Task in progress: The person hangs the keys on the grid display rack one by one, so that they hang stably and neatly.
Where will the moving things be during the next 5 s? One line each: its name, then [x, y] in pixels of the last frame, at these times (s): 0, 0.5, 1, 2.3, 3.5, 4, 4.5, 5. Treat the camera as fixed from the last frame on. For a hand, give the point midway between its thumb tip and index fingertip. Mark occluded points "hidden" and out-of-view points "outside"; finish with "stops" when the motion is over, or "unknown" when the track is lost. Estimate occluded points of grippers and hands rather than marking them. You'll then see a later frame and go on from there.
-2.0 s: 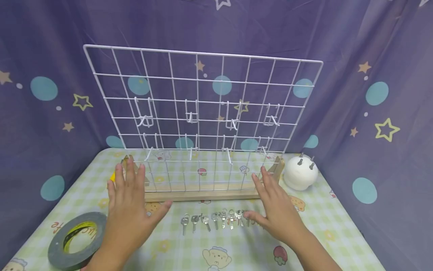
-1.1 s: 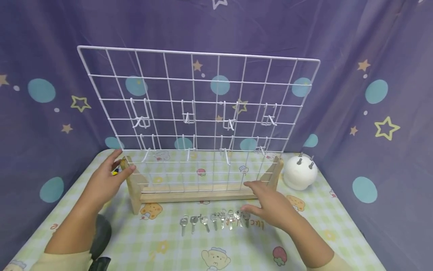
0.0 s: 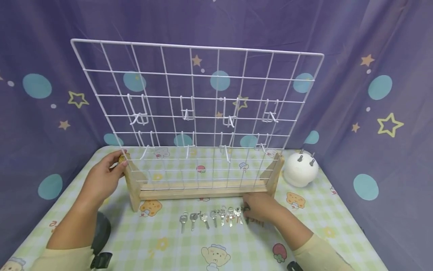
silver key with ring: [246, 215] [247, 218] [251, 219] [267, 168] [259, 158] [258, 156] stops
right hand: [240, 212] [241, 213] [245, 211] [263, 162] [259, 153] [259, 151] [249, 176] [239, 204]

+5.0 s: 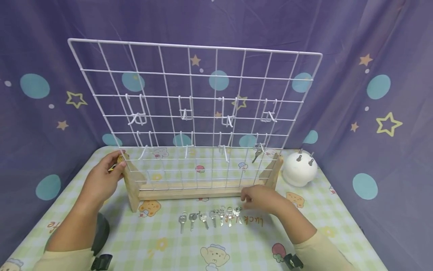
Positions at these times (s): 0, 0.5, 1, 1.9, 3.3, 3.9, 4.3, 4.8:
silver key with ring: [237, 215] [237, 215] [235, 199] [233, 185] [226, 166] [224, 161] [223, 157] [222, 157]
right hand: [238, 204] [236, 211] [232, 198] [230, 177] [224, 161] [223, 156] [222, 152] [221, 174]

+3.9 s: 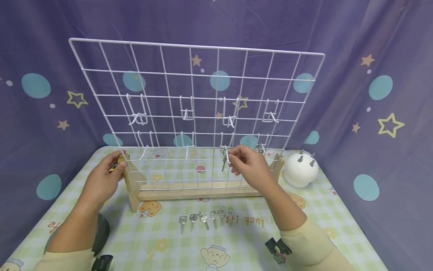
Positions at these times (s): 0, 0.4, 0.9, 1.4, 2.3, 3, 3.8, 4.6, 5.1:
silver key with ring: [230, 216] [230, 216] [230, 216] [230, 216] [228, 220] [227, 220] [212, 210] [195, 190] [188, 172]
right hand: [224, 157] [223, 153] [222, 175] [223, 206] [225, 214] [226, 216] [209, 205] [190, 184] [183, 165]

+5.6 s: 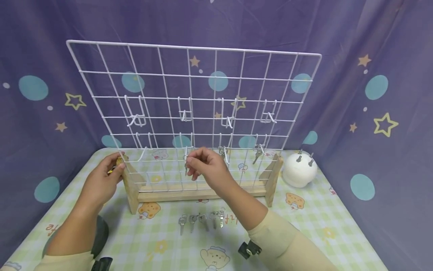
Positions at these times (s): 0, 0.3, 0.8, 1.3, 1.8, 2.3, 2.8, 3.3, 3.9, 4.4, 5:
silver key with ring: [187, 167] [188, 163] [187, 159] stops
silver key with ring: [222, 218] [222, 218] [222, 218] [222, 218] [222, 218] [221, 218] [222, 217] [219, 213] [200, 212] [173, 203] [145, 182]
right hand: [182, 160] [183, 156] [184, 152] [188, 168] [207, 202] [216, 211] [218, 214] [215, 206] [189, 202] [165, 196] [139, 176]

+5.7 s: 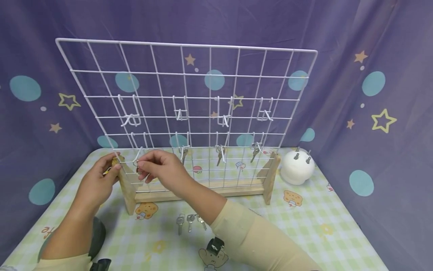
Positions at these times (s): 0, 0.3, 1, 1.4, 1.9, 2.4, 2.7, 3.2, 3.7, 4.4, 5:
silver key with ring: [139, 171] [136, 175] [141, 161] [143, 159] stops
silver key with ring: [211, 218] [211, 218] [211, 218] [211, 218] [211, 218] [211, 218] [211, 218] [212, 217] [211, 217] [218, 208] [240, 189]
right hand: [132, 165] [131, 166] [136, 156] [138, 153] [146, 168] [186, 193] [201, 205] [204, 213] [207, 212] [213, 203] [237, 181]

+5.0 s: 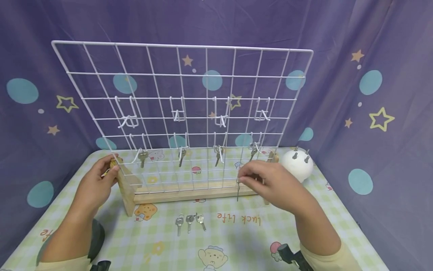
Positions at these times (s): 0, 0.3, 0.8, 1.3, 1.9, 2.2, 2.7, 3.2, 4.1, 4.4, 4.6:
silver key with ring: [238, 189] [255, 166] [270, 138] [267, 129] [261, 125] stops
right hand: [235, 181] [251, 159] [270, 128] [265, 121] [260, 118] [260, 117] [263, 135] [223, 189] [193, 214] stops

